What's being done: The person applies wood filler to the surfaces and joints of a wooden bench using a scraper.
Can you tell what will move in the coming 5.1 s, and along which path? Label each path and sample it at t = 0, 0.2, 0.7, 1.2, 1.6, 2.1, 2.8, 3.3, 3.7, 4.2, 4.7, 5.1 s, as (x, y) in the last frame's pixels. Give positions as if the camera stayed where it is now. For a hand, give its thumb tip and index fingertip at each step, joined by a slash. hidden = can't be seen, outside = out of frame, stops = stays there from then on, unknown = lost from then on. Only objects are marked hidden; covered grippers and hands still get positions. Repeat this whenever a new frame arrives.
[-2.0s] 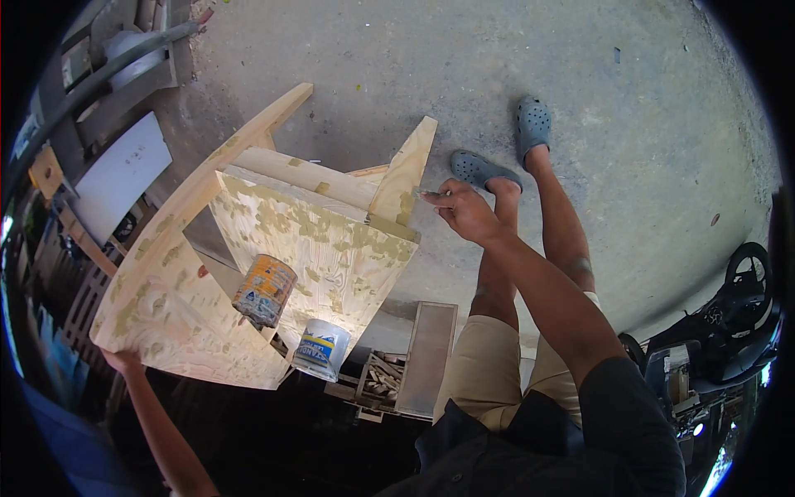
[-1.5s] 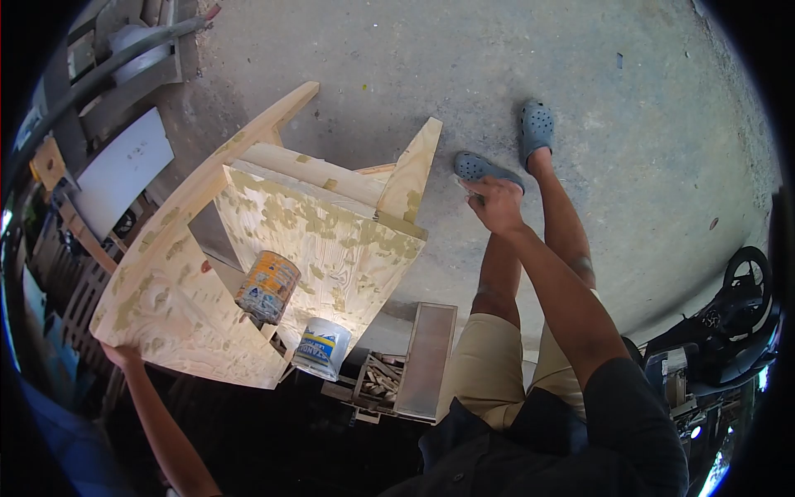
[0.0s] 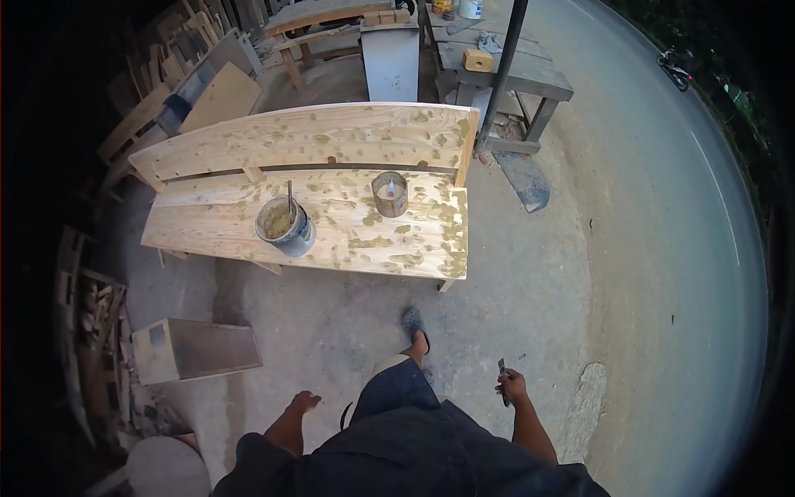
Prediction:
metal scraper with teal handle: (503, 379) (499, 403) (398, 349) (268, 287) (271, 216) (273, 222) (275, 229) (272, 211) (321, 232) (466, 272) (529, 272) (498, 277)
left hand: (321, 397)/(314, 401) (336, 372)/(337, 372) (236, 426)/(241, 429) (257, 433)/(257, 433) (211, 369)/(217, 372) (209, 348)/(215, 352) (207, 351)/(213, 356) (219, 352)/(224, 355) (241, 362)/(244, 367) (292, 333)/(294, 337) (445, 311)/(437, 312) (445, 253)/(438, 247)
right hand: (500, 377)/(500, 372) (493, 399)/(493, 397) (392, 350)/(394, 346) (263, 289)/(271, 290) (269, 219)/(276, 226) (276, 229)/(282, 231) (272, 229)/(282, 229) (269, 211)/(272, 214) (322, 235)/(324, 238) (464, 273)/(461, 275) (531, 271)/(525, 272) (499, 279)/(495, 276)

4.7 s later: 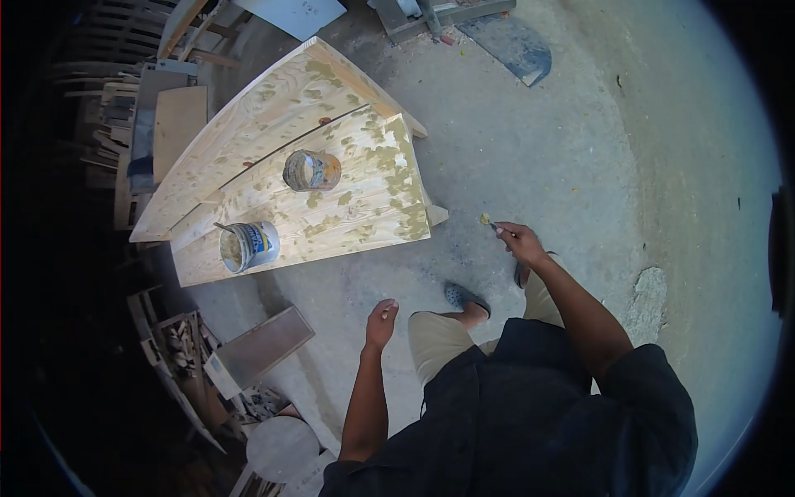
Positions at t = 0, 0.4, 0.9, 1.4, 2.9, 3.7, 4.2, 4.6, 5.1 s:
metal scraper with teal handle: (498, 230) (475, 223) (455, 231) (447, 211) (445, 213) (441, 217) (443, 215) (443, 212) (439, 204)
left hand: (393, 306)/(391, 302) (386, 223)/(378, 217) (378, 215)/(367, 209) (374, 218)/(370, 213) stops
right hand: (498, 231)/(494, 227) (475, 227)/(471, 220) (452, 223)/(450, 217) (445, 205)/(442, 196) (443, 212)/(438, 204) (438, 220)/(432, 209) (441, 217)/(434, 208) (444, 218)/(436, 210) (444, 212)/(437, 206)

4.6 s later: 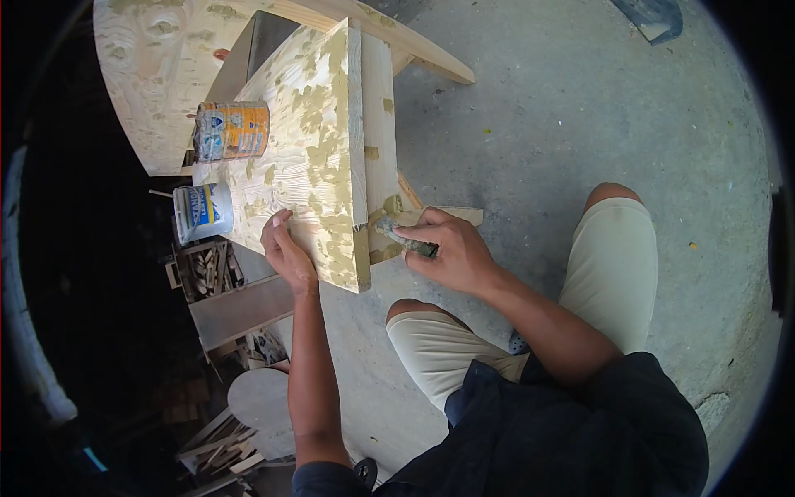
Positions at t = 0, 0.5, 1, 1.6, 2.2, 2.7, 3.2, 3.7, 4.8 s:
metal scraper with teal handle: (412, 242) (414, 219) (447, 211) (442, 214) (444, 208) (431, 203) (425, 219) (415, 210) (424, 214)
right hand: (408, 257)/(395, 235) (423, 238)/(406, 222) (449, 224)/(436, 208) (451, 230)/(438, 212) (437, 220)/(428, 198) (439, 215)/(425, 196) (435, 237)/(414, 221) (429, 230)/(410, 210) (435, 230)/(416, 214)

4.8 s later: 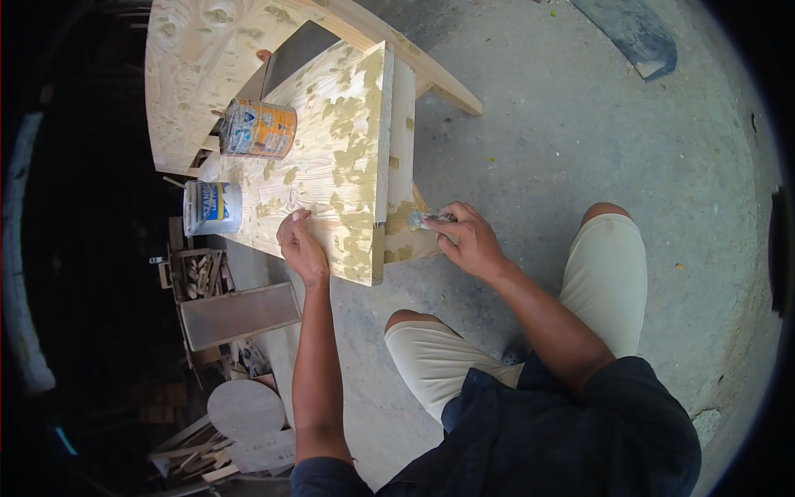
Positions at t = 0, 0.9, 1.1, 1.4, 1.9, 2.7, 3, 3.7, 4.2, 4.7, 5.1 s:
metal scraper with teal handle: (435, 221) (456, 165) (462, 126) (470, 123) (456, 121) (455, 109) (455, 99) (472, 104) (456, 98) (458, 104) (456, 96)
right hand: (444, 236)/(428, 221) (455, 182)/(445, 160) (451, 107)/(449, 93) (463, 100)/(457, 92) (450, 101)/(447, 92) (443, 96)/(438, 94) (442, 86)/(437, 86) (464, 110)/(476, 110) (457, 100)/(465, 100) (455, 108)/(464, 115) (456, 100)/(463, 101)

